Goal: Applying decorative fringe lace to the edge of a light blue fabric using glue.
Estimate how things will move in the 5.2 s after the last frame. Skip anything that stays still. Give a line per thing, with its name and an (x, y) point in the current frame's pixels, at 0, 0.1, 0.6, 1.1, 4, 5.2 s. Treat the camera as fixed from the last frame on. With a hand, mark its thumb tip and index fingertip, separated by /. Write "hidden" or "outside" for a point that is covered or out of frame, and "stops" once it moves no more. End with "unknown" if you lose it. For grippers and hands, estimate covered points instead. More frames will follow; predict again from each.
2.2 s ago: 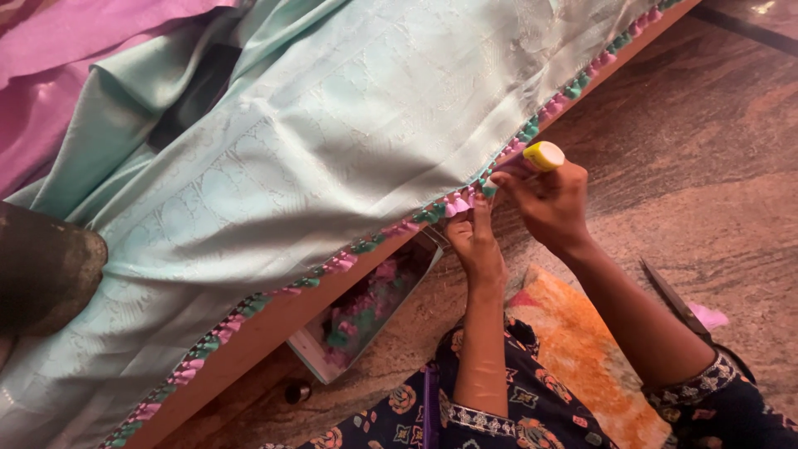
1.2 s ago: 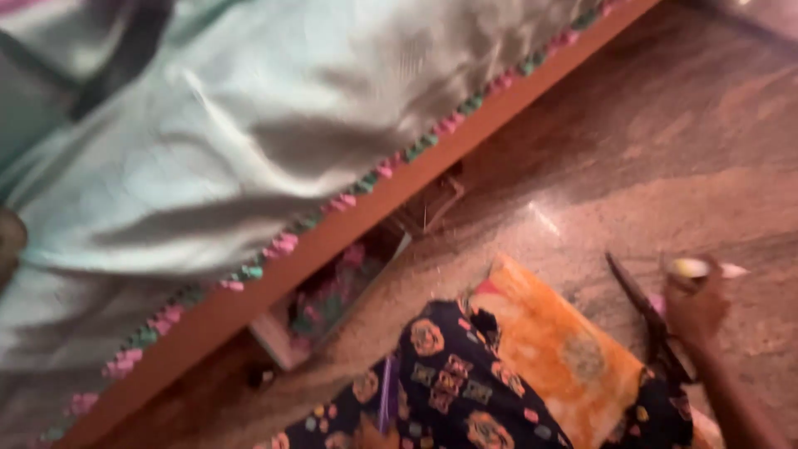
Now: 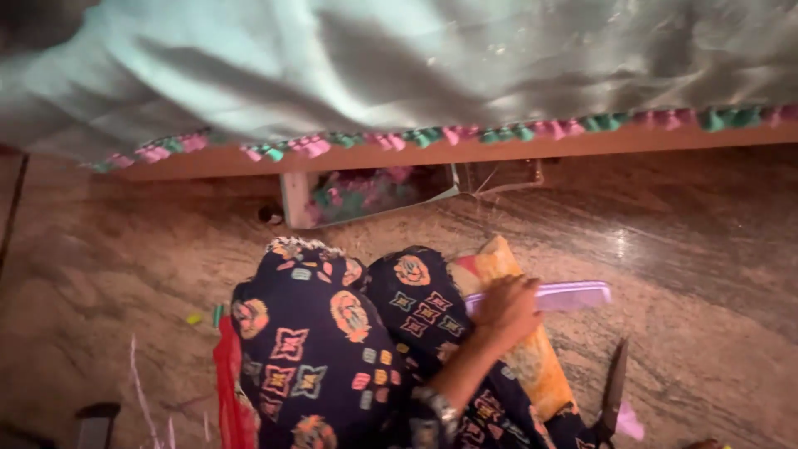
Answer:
purple comb: (539, 297) (539, 301) (560, 305) (579, 311) stops
left hand: (540, 312)/(537, 283) (544, 311)/(538, 292) (569, 309)/(562, 291) (558, 183)/(575, 188) (273, 226)/(296, 181) unknown

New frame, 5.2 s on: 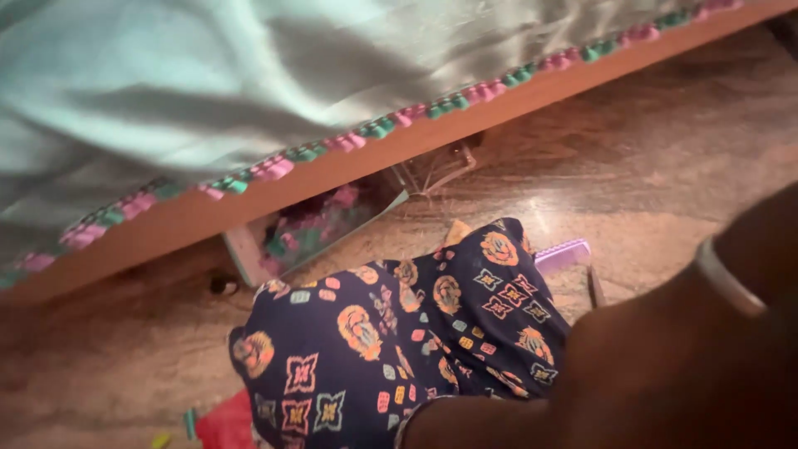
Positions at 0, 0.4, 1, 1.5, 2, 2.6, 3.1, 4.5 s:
glue bottle with yellow base: hidden hidden outside (713, 114) (660, 117) (661, 112) (661, 121) (629, 129)
light blue fabric with tassel fringe: (231, 81) (231, 81) (338, 69) (359, 62) (355, 61) (353, 72) stops
right hand: (641, 322)/(623, 315) (739, 265)/(710, 255) outside/(775, 142) (689, 121)/(671, 98) (617, 128)/(614, 115) (611, 125)/(608, 122) (616, 127)/(621, 116) (585, 139)/(594, 126)

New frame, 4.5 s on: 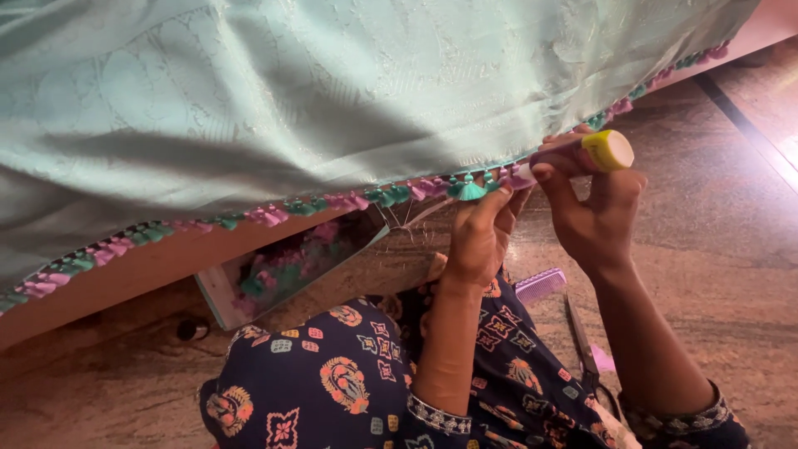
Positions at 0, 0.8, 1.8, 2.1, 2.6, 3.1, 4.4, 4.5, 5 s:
glue bottle with yellow base: (577, 156) (578, 158) (621, 140) (625, 150) (657, 156) (635, 156) (635, 161) (650, 163) (653, 157)
light blue fabric with tassel fringe: (318, 100) (314, 97) (331, 91) (373, 77) (389, 86) (404, 73) (417, 75) (419, 75) (413, 68)
left hand: (503, 188)/(520, 174) (502, 186)/(520, 178) (505, 190)/(517, 182) (507, 195)/(514, 180) (508, 204)/(520, 191) (516, 202)/(531, 176) (519, 203)/(532, 162) (526, 197)/(538, 159) (542, 179)/(572, 155)
right hand: (539, 165)/(547, 153) (542, 162)/(549, 160) (575, 147)/(577, 142) (586, 153)/(593, 146) (614, 160)/(615, 156) (606, 161)/(592, 165) (599, 167)/(606, 162) (615, 166)/(619, 162) (621, 164)/(615, 163)

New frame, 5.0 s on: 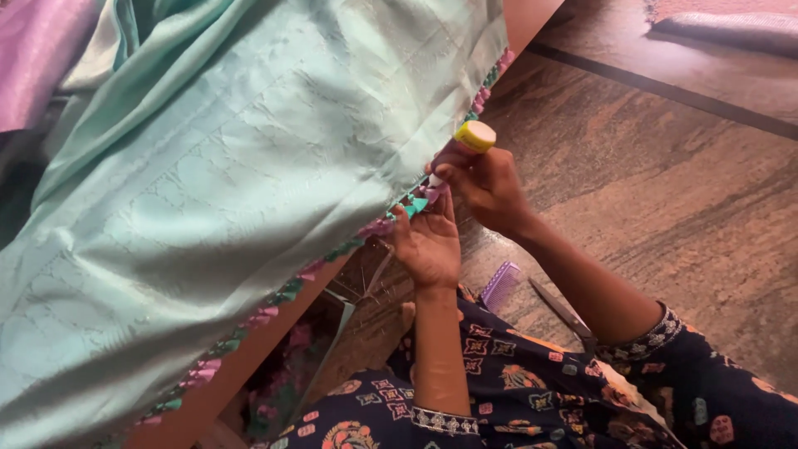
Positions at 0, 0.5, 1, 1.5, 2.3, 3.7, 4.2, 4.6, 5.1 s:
glue bottle with yellow base: (460, 150) (429, 146) (438, 131) (432, 133) (438, 130) (486, 138) (452, 160) (457, 156) (470, 144)
light blue fabric with tassel fringe: (237, 187) (218, 181) (214, 187) (214, 189) (218, 184) (236, 185) (240, 194) stops
left hand: (397, 208)/(412, 176) (370, 201)/(390, 176) (363, 199)/(387, 172) (363, 199)/(386, 174) (361, 203)/(388, 175) (437, 182)/(434, 171) (437, 188)/(436, 184) (437, 187)/(435, 176) (445, 188)/(445, 179)
right hand: (442, 167)/(439, 168) (412, 166)/(415, 160) (417, 149)/(415, 147) (414, 153)/(417, 145) (420, 147)/(425, 140) (462, 155)/(460, 149) (434, 176)/(432, 173) (438, 173)/(435, 169) (450, 161)/(446, 154)

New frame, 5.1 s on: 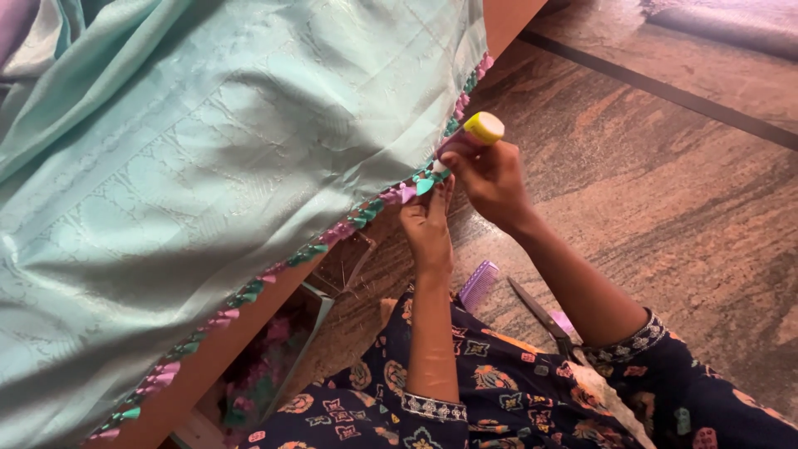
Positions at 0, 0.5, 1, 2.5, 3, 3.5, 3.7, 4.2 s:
glue bottle with yellow base: (469, 140) (474, 141) (468, 143) (490, 129) (528, 111) (504, 126) (493, 134) (487, 138)
left hand: (441, 184)/(441, 174) (439, 186)/(441, 174) (439, 186)/(439, 172) (440, 186)/(439, 171) (429, 183)/(429, 169) (458, 175)/(448, 163) stops
right hand: (447, 157)/(444, 150) (451, 156)/(451, 151) (448, 158)/(451, 151) (466, 142)/(471, 138) (517, 112)/(508, 116) (484, 140)/(482, 134) (471, 149)/(469, 143) (463, 155)/(461, 150)

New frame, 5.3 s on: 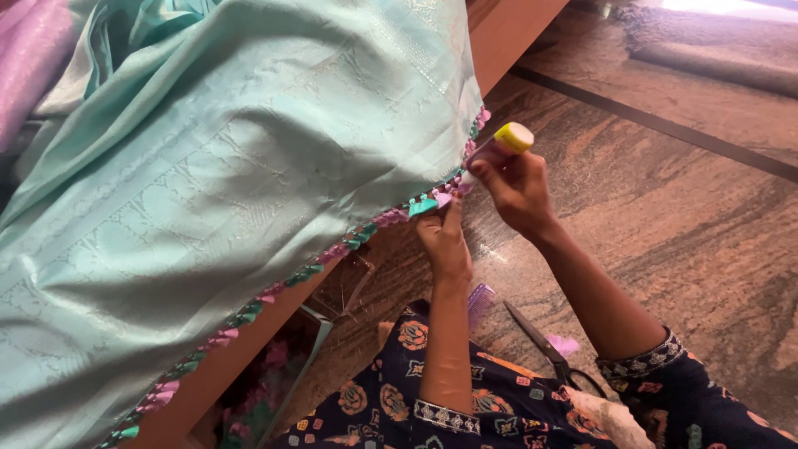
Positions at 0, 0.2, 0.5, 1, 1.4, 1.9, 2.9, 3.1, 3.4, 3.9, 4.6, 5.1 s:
glue bottle with yellow base: (499, 148) (498, 149) (483, 162) (536, 130) (412, 120) (394, 121) (398, 147) (404, 143) (429, 122) (406, 136) (418, 131) (454, 126)
light blue fabric with tassel fringe: (231, 193) (230, 192) (232, 192) (204, 212) (134, 251) (135, 254) (140, 242) (143, 240) (135, 238) (143, 241) (141, 238) (127, 245)
left hand: (457, 197)/(454, 192) (456, 199)/(456, 197) (457, 198)/(454, 187) (375, 210)/(376, 193) (267, 225)/(302, 151) (319, 205)/(322, 175) (348, 195)/(345, 179) (349, 196)/(344, 180) (320, 203)/(321, 178) (286, 220)/(312, 185) (275, 229)/(305, 195) (321, 209)/(279, 170)
right hand: (475, 165)/(474, 160) (475, 166)/(472, 162) (461, 178)/(461, 174) (514, 137)/(502, 135) (386, 138)/(378, 133) (364, 144)/(359, 136) (368, 165)/(374, 161) (374, 165)/(377, 158) (400, 141)/(394, 135) (379, 157)/(376, 153) (393, 150)/(388, 145) (429, 137)/(425, 134)

